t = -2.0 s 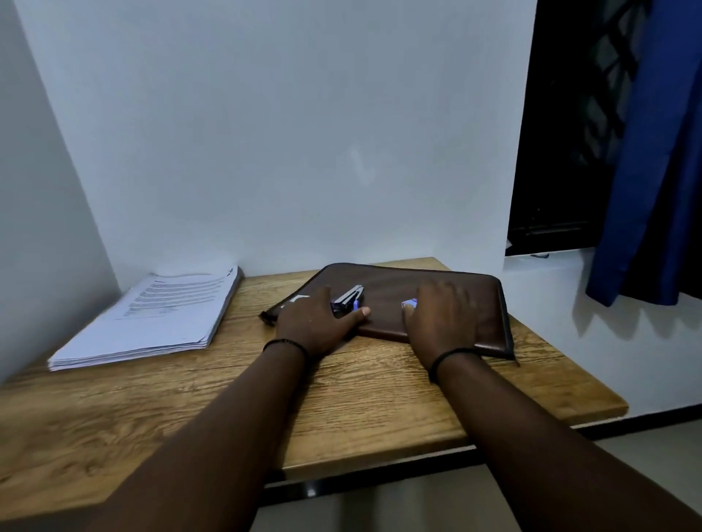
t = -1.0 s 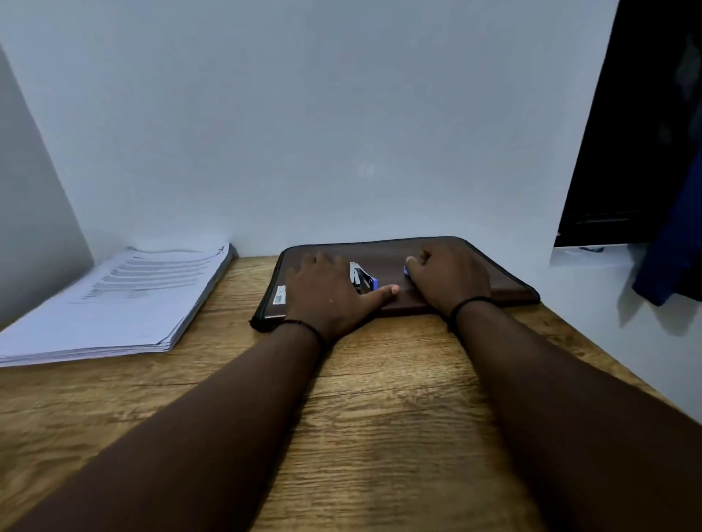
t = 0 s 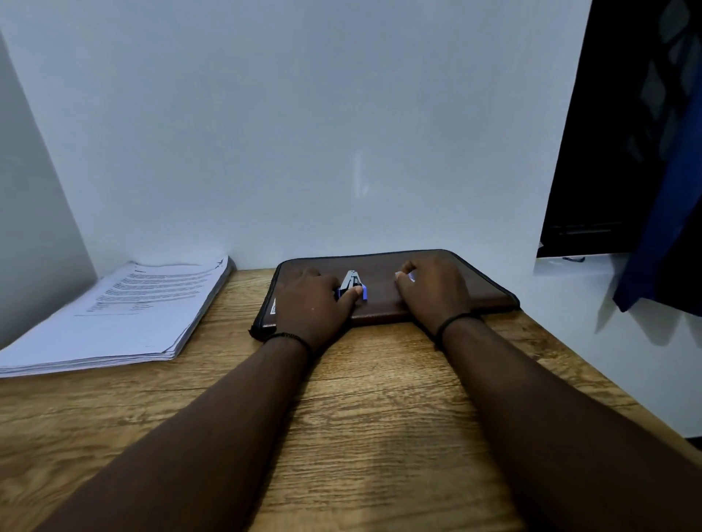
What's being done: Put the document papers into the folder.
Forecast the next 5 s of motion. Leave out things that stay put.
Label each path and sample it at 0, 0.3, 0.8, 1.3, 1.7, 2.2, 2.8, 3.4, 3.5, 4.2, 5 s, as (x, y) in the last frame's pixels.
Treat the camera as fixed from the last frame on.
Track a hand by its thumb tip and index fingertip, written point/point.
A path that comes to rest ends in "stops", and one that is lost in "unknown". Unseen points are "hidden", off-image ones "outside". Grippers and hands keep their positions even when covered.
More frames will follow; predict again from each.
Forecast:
brown zip folder: (382, 287) (444, 279) stops
thick stack of printed papers: (137, 310) (137, 310) (137, 310) (138, 316) (123, 299) (163, 215) (277, 292) (255, 244) (248, 226) (260, 270) (375, 330)
left hand: (358, 283)/(340, 292) (318, 285)/(312, 284) (27, 322)/outside (68, 325)/(34, 334) (44, 323)/outside outside (216, 305)/(224, 302) (164, 210)/(166, 199) (149, 179)/(154, 169) (153, 193)/(174, 192) (255, 291)/(267, 294)
right hand: (402, 271)/(402, 278) (363, 277)/(369, 285) (150, 334)/(175, 348) (175, 324)/(195, 325) (167, 318)/(193, 326) (178, 239)/(204, 226) (308, 277)/(311, 245) (269, 210)/(298, 178) (261, 184)/(296, 154) (281, 248)/(298, 215) (364, 284)/(374, 267)

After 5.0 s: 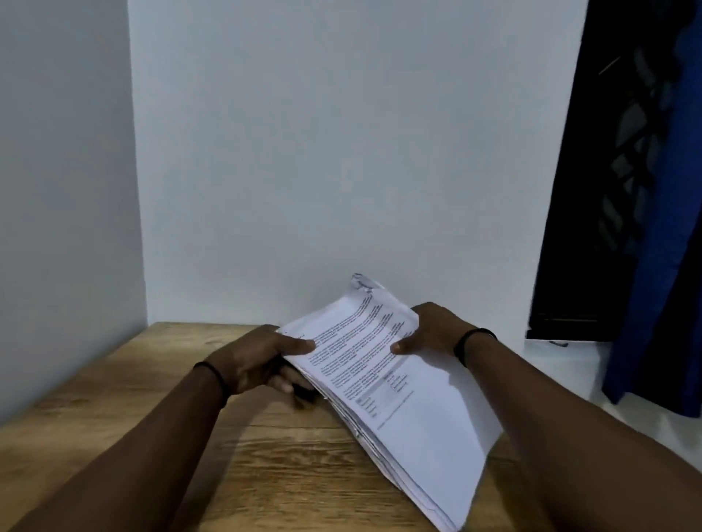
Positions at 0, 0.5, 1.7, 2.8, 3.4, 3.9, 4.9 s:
thick stack of printed papers: (395, 389) (364, 373) (368, 383) (373, 385) stops
left hand: (313, 349)/(317, 352) (286, 361)/(289, 367) (272, 342)/(291, 362) (276, 333)/(295, 363) (271, 340)/(290, 367) (278, 344)/(292, 364) (277, 342)/(293, 363)
right hand: (391, 351)/(398, 339) (289, 340)/(293, 346) (306, 356)/(303, 347) (296, 356)/(298, 348) (284, 369)/(292, 378) (295, 353)/(310, 360) (284, 368)/(309, 374)

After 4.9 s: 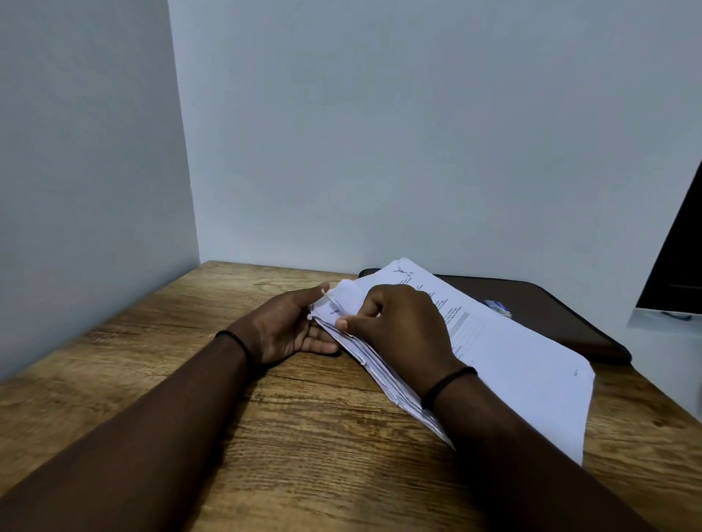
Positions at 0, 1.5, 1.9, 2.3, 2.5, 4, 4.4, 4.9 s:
thick stack of printed papers: (458, 351) (469, 354) (471, 352) (472, 353) stops
titled sheet with torn edge: hidden hidden hidden hidden hidden (263, 250) (131, 289) (159, 361)
left hand: (330, 286)/(348, 312) (329, 306)/(342, 313) (330, 305)/(344, 311) (329, 298)/(343, 311) (329, 303)/(344, 311) (173, 135)/(188, 150) (85, 167)/(14, 112) (188, 347)/(181, 323)
right hand: (338, 316)/(369, 327) (370, 290)/(359, 286) (339, 313)/(355, 327) (351, 310)/(364, 327) (363, 310)/(381, 326) (326, 239)/(367, 199) (240, 273)/(250, 284) (248, 312)/(262, 324)

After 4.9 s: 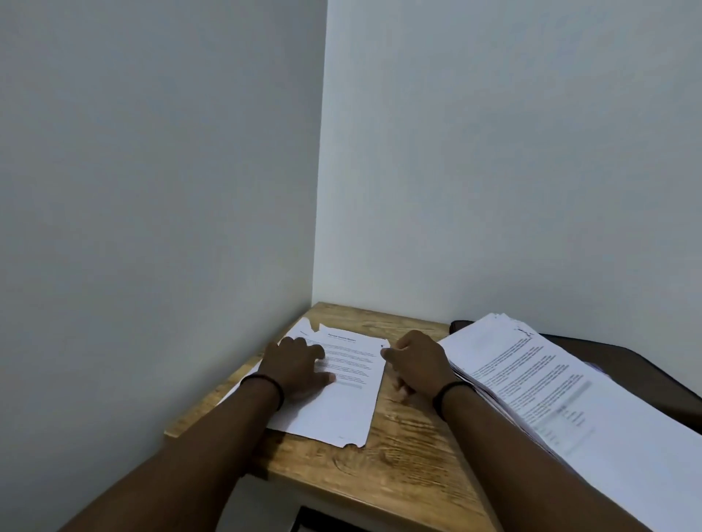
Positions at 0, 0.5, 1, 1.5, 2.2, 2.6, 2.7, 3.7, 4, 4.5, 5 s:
thick stack of printed papers: (570, 417) (586, 411) (594, 416) (595, 417) (592, 414) (594, 412) (594, 412) (605, 417) (604, 416) (618, 421) (627, 420)
titled sheet with torn edge: (324, 381) (288, 373) stops
left hand: (337, 373)/(325, 353) (453, 343)/(445, 367) (460, 356)/(463, 362) (457, 361)/(462, 364) (455, 356)/(462, 360) (452, 357)/(460, 359) (453, 356)/(460, 360) (459, 352)/(464, 361) (461, 351)/(461, 357) (501, 343)/(488, 378) (512, 350)/(490, 375)
right hand: (387, 351)/(398, 361) (487, 350)/(502, 365) (470, 370)/(483, 377) (485, 381)/(490, 389) (500, 366)/(485, 354) (481, 377)/(484, 385) (479, 379)/(485, 391) (497, 366)/(501, 383) (487, 377)/(504, 386) (497, 365)/(529, 359) (509, 355)/(522, 364)

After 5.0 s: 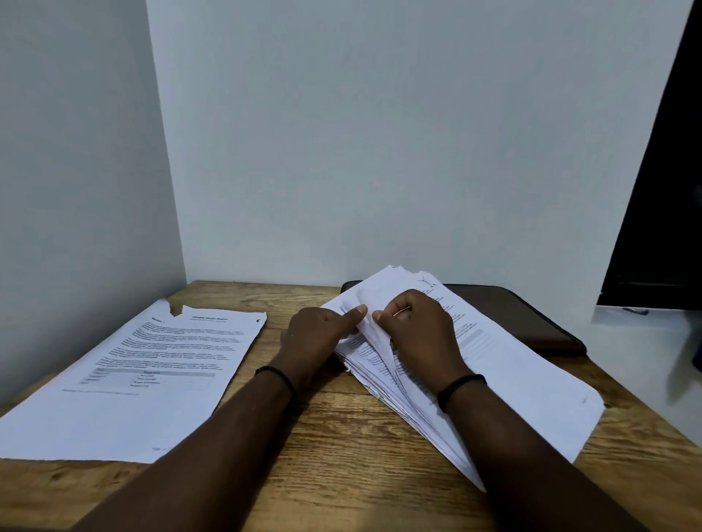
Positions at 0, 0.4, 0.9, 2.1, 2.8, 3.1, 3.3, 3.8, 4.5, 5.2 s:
thick stack of printed papers: (469, 362) (469, 364) (488, 358) (398, 290) (466, 368) stops
titled sheet with torn edge: (143, 375) (143, 375) (143, 375) (143, 375) (143, 375) (143, 375) (143, 375) (161, 374) (220, 242) (196, 253)
thin bunch of printed sheets: (353, 313) (367, 317) (368, 323) (194, 210) (275, 273) (287, 261) (296, 307) (262, 264) (309, 225) (182, 229)
left hand: (372, 305)/(360, 335) (356, 329)/(338, 343) (307, 266)/(308, 280) (83, 96)/(132, 106) (207, 197)/(199, 196) (225, 186)/(224, 188) (235, 253)/(236, 295) (114, 359)/(87, 347) (137, 220)/(151, 228) (122, 206)/(128, 199)
right hand: (376, 311)/(388, 318) (392, 304)/(399, 299) (391, 304)/(392, 304) (414, 228)/(402, 232) (334, 165)/(309, 188) (347, 207)/(359, 209) (342, 304)/(348, 292) (315, 255)/(327, 257) (326, 232)/(306, 213) (213, 220)/(248, 206)

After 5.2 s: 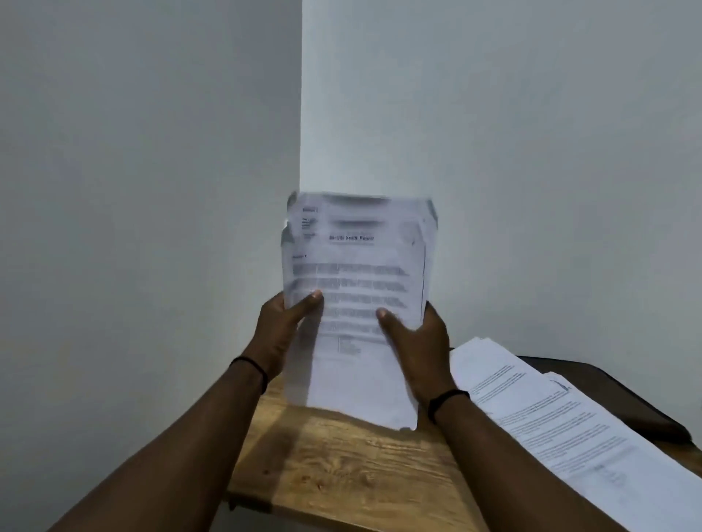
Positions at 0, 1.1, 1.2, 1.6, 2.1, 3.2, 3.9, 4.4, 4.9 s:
thick stack of printed papers: (565, 444) (565, 444) (565, 444) (565, 444) (581, 458) (533, 417) (537, 421) (540, 423) (544, 425)
titled sheet with torn edge: (353, 326) (330, 389) stops
thin bunch of printed sheets: (360, 313) (331, 391) stops
left hand: (319, 296)/(318, 290) (286, 377)/(282, 379) (285, 378)/(278, 378) (339, 363)/(333, 380) (452, 391)/(444, 391) (424, 366)/(431, 364) (422, 363)/(435, 368) (430, 368)/(439, 367) (432, 362)/(441, 364)
right hand: (378, 308)/(393, 297) (372, 389)/(378, 373) (371, 391)/(376, 374) (386, 380)/(379, 374) (487, 419)/(503, 415) (467, 400)/(458, 398) (471, 383)/(472, 398) (463, 385)/(460, 378) (478, 382)/(477, 379)

